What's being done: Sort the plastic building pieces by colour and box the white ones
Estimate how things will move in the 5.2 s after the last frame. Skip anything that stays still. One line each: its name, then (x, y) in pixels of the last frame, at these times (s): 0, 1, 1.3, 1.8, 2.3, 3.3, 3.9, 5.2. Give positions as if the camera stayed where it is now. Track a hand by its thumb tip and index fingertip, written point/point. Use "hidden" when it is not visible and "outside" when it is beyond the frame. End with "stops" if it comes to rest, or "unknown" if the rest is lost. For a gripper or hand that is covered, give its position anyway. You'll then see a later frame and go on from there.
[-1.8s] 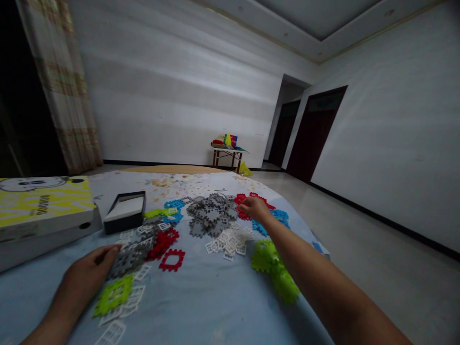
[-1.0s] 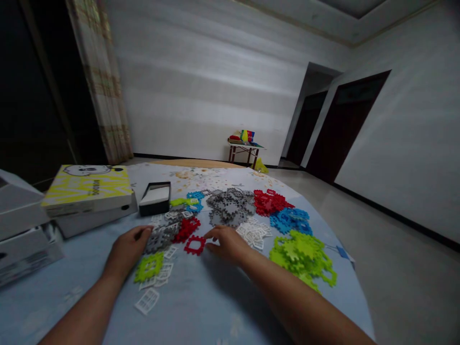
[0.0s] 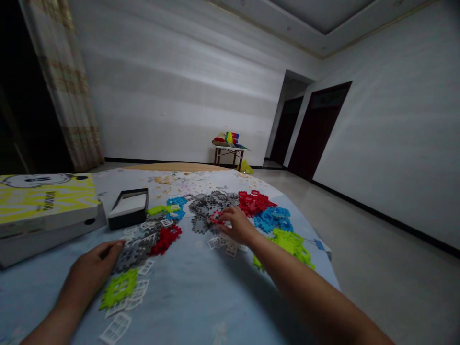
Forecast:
heap of mixed plastic pieces: (149, 240) (149, 240) (149, 240) (149, 240) (150, 243) (149, 281) hidden (143, 301)
left hand: (122, 244)/(124, 244) (125, 246)/(129, 244) (123, 246)/(129, 245) (120, 247)/(127, 245) (118, 246)/(127, 241) (121, 249)/(128, 240) (112, 245)/(124, 249) unknown
right hand: (219, 227)/(218, 224) (190, 244)/(185, 233) (168, 242)/(168, 231) (162, 211)/(171, 204) (149, 220)/(159, 212) (154, 221)/(160, 213) unknown

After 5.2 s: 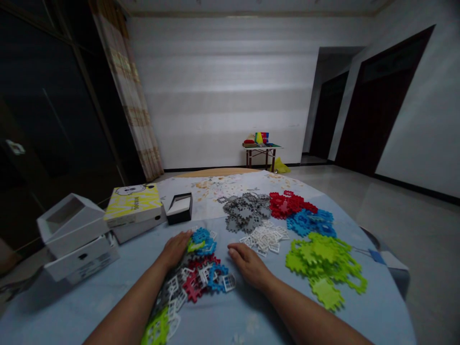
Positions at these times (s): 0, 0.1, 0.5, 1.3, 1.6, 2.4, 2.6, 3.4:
white lattice window piece: (228, 283) (228, 283) (229, 282) (258, 240) hidden hidden hidden hidden
right hand: (230, 251)/(225, 249) (230, 252)/(225, 249) (230, 280)/(227, 262) (257, 239)/(253, 235) (263, 260)/(257, 255) (257, 287)/(249, 290) (255, 279)/(249, 280) (256, 281)/(249, 281)

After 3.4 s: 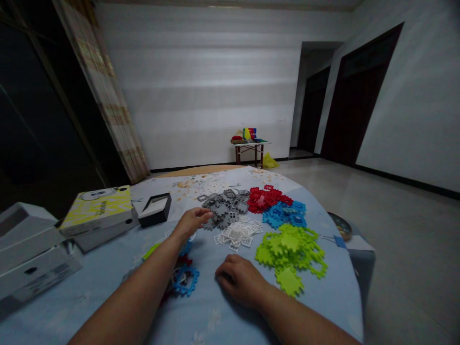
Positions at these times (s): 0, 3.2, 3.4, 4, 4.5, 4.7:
left hand: (214, 213)/(211, 214) (270, 240)/(265, 237) (264, 232)/(260, 229) (159, 236)/(155, 236) (164, 247)/(158, 244) (165, 247)/(155, 245)

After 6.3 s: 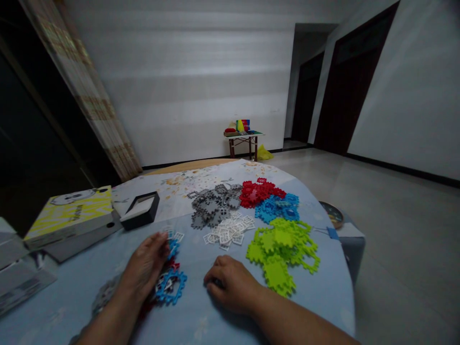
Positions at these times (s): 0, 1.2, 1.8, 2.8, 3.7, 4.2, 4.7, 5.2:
blue gear piece: hidden (165, 237) (165, 237) (165, 237) (166, 237) (232, 219) (262, 207) hidden
left hand: (170, 235)/(166, 236) (156, 237)/(156, 234) (154, 229)/(149, 231) (124, 247)/(124, 245) (162, 244)/(165, 245) (229, 225)/(230, 226) (255, 204)/(257, 200) (131, 231)/(132, 230)

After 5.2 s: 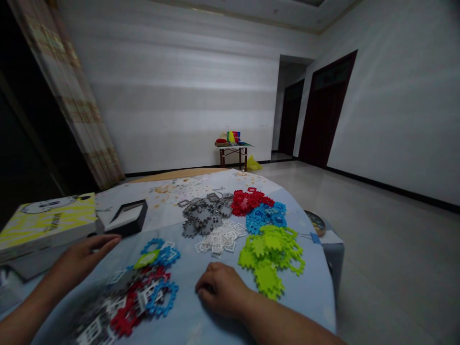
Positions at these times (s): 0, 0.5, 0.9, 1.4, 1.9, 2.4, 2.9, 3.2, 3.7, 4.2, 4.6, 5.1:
lime green square window piece: outside outside outside outside (138, 310) (136, 305) (218, 251) (256, 239) hidden hidden hidden hidden
blue toothed frame piece: hidden hidden hidden hidden hidden hidden hidden (166, 255) (166, 255) (162, 254) (178, 234) (255, 212)
left hand: (120, 241)/(119, 240) (86, 270)/(90, 270) (81, 273)/(89, 271) (76, 273)/(86, 272) (87, 273)/(93, 272) (92, 272)/(96, 272) (91, 273)/(95, 272) (91, 272)/(97, 271) (92, 273)/(97, 272) (94, 273)/(99, 273) stops
right hand: (201, 293)/(195, 291) (203, 294)/(199, 298) outside outside (132, 338)/(129, 296) (132, 326)/(135, 310) (216, 243)/(212, 243) (250, 236)/(249, 239) (197, 252)/(195, 251) (171, 255)/(164, 252) (185, 234)/(181, 231) (258, 204)/(256, 204)

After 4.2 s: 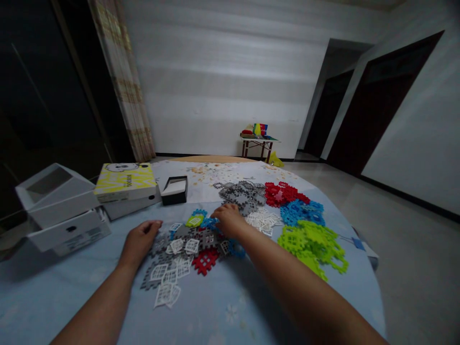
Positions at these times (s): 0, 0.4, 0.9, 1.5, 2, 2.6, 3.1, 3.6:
blue toothed frame piece: (210, 221) (225, 207) (295, 203) hidden hidden hidden hidden hidden
lime green gear piece: (195, 220) (195, 220) (195, 220) (195, 220) (192, 220) (210, 213) (247, 205) (303, 233)
right hand: (218, 224)/(211, 220) (231, 209)/(227, 206) (300, 196)/(296, 196) (222, 217)/(218, 212) (202, 225)/(195, 223) (219, 210)/(213, 206) (253, 200)/(246, 198) (301, 215)/(291, 214)

